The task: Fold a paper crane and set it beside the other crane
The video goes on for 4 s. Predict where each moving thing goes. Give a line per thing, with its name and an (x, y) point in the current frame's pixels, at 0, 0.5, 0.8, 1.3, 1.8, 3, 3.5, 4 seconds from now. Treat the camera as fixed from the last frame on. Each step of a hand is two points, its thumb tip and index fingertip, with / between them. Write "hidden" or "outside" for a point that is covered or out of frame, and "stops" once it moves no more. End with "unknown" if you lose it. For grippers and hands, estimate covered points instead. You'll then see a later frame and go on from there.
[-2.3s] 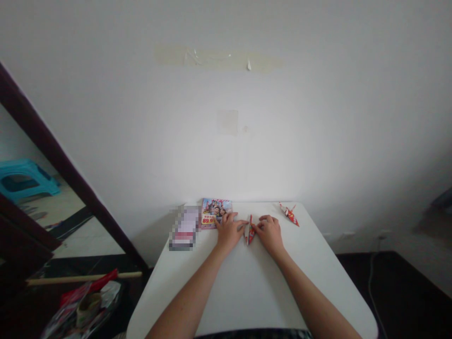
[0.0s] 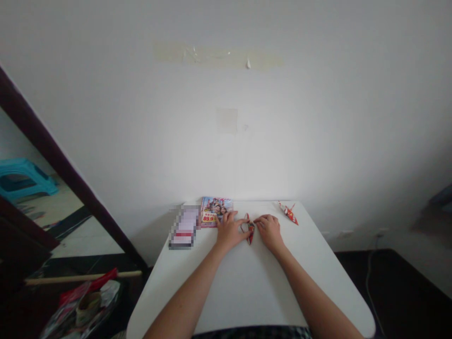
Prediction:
left hand: (251, 232)/(248, 221) (252, 237)/(248, 221) (252, 237)/(248, 220) (251, 232)/(249, 219) (246, 228)/(245, 228) stops

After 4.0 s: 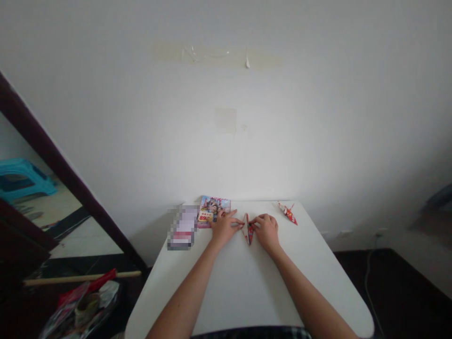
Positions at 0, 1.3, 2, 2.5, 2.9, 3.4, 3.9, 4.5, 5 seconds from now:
left hand: (242, 226)/(243, 224) (242, 227)/(242, 226) (242, 228)/(243, 225) (242, 228)/(242, 225) (242, 228)/(242, 225) (247, 237)/(243, 226) (247, 236)/(245, 220) (247, 231)/(244, 221) (247, 232)/(246, 226)
right hand: (254, 225)/(251, 223) (254, 226)/(250, 223) (252, 231)/(250, 224) (251, 236)/(251, 225) (252, 235)/(250, 223) (252, 242)/(250, 223) (253, 238)/(252, 225) (255, 230)/(252, 225) (254, 230)/(249, 228)

